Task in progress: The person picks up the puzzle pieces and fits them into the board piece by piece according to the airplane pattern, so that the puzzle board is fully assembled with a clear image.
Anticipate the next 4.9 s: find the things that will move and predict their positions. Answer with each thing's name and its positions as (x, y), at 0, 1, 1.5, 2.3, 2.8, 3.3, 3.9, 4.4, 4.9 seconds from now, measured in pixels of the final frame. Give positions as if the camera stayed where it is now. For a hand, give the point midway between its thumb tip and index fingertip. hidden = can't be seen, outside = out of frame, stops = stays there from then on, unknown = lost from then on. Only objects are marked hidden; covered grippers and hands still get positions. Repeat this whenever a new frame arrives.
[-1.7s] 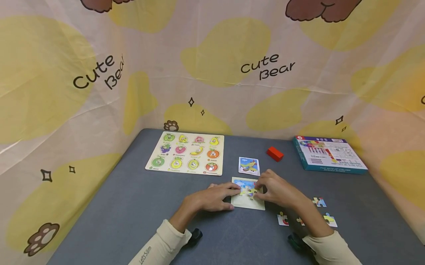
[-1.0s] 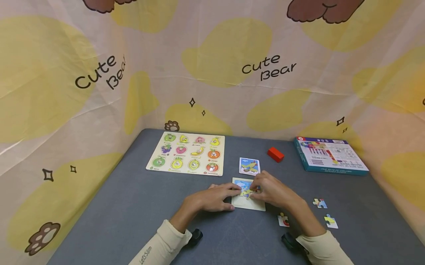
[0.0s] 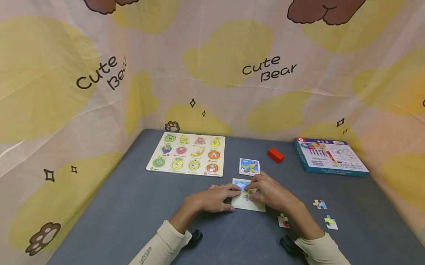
blue and yellow edge jigsaw piece: (320, 204) (320, 204) (320, 204) (320, 204) (320, 204) (320, 204) (309, 201) (282, 195) (263, 193)
right hand: (245, 196) (246, 194) (266, 192) (319, 204) (320, 207) (321, 207) (309, 205) (282, 200) (264, 196)

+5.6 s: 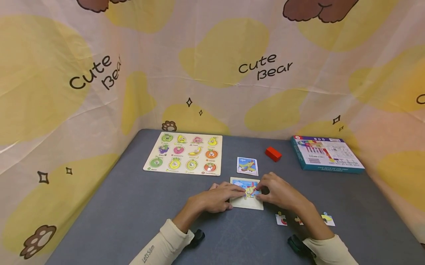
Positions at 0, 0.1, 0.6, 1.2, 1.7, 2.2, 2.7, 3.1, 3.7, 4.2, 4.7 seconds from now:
left hand: (238, 201) (238, 200) (238, 200) (238, 200) (238, 200) (238, 200) (246, 203) (247, 202) (247, 201) (242, 199) (232, 197)
right hand: (254, 196) (254, 195) (254, 196) (251, 196) (250, 196) (252, 193) (253, 193) (255, 190) (269, 212) (279, 224) (280, 226)

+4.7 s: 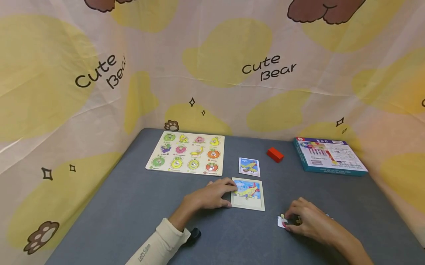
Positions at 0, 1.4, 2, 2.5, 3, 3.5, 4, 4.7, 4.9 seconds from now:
white and red corner jigsaw piece: (283, 221) (254, 201) (243, 198) (239, 199) stops
right hand: (282, 227) (254, 205) (243, 202) (239, 202) stops

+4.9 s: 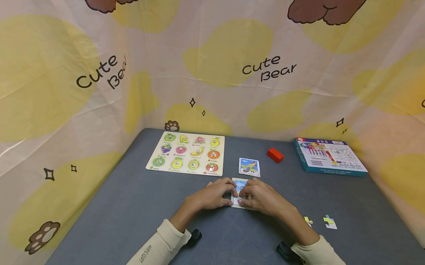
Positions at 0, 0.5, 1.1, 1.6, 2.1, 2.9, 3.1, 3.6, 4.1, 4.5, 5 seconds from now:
yellow, red and white edge jigsaw piece: (307, 220) (307, 220) (307, 220) (307, 220) (307, 220) (304, 222) (305, 221) (302, 219) (283, 208) (263, 202) (249, 201)
left hand: (232, 202) (233, 200) (235, 197) (238, 197) stops
right hand: (237, 202) (238, 202) (240, 202) (265, 207) (293, 219) (305, 226) (306, 227) (303, 224) (283, 213) (263, 205) (251, 204)

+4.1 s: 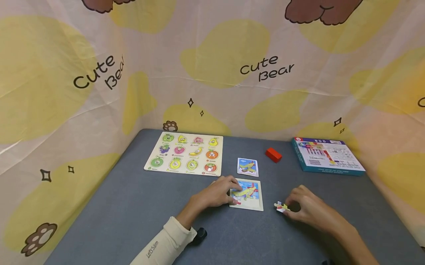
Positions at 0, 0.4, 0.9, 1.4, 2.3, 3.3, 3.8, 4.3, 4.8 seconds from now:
yellow, red and white edge jigsaw piece: (282, 208) (261, 202) (247, 201) stops
right hand: (281, 213) (261, 205) (249, 204) (247, 204) (245, 204) (243, 203) (245, 201) (248, 200) (253, 198)

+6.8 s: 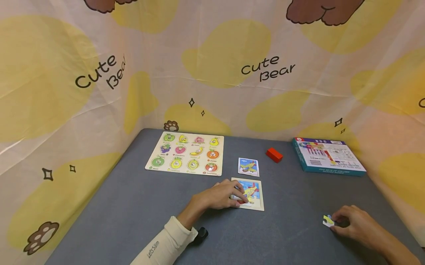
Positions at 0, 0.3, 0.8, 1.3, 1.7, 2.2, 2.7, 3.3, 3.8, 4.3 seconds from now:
yellow, blue and white corner jigsaw piece: (329, 221) (319, 216) (290, 204) (269, 200) (259, 200) (256, 200) stops
right hand: (329, 225) (320, 221) (290, 210) (268, 204) (259, 205) (257, 203) (254, 204) stops

